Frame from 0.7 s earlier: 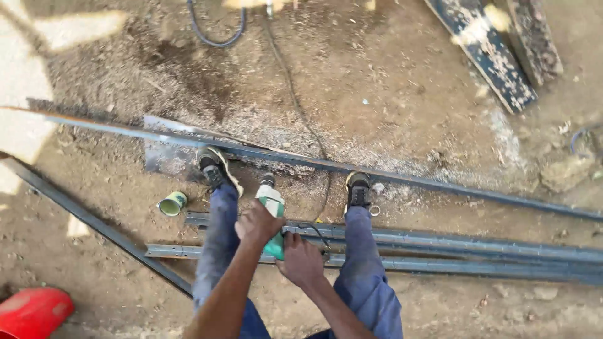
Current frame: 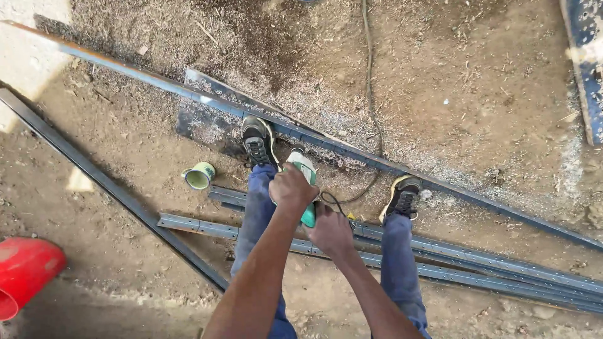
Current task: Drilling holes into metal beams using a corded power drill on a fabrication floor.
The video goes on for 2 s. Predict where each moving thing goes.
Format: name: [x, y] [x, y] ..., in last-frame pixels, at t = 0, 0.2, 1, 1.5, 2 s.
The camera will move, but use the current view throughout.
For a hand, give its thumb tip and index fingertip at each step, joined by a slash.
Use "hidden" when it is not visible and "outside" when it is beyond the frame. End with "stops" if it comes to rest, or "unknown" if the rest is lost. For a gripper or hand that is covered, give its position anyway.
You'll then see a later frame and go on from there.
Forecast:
green corded power drill: [302, 184] [302, 181] [294, 176] [293, 177] [290, 185]
left hand: [319, 188]/[285, 166] [318, 188]/[285, 167] [281, 164]/[278, 166] [281, 173]/[281, 171] [276, 183]/[277, 176]
right hand: [304, 226]/[318, 207] [303, 227]/[317, 207] [305, 215]/[313, 201] [298, 217]/[305, 204] [297, 232]/[303, 211]

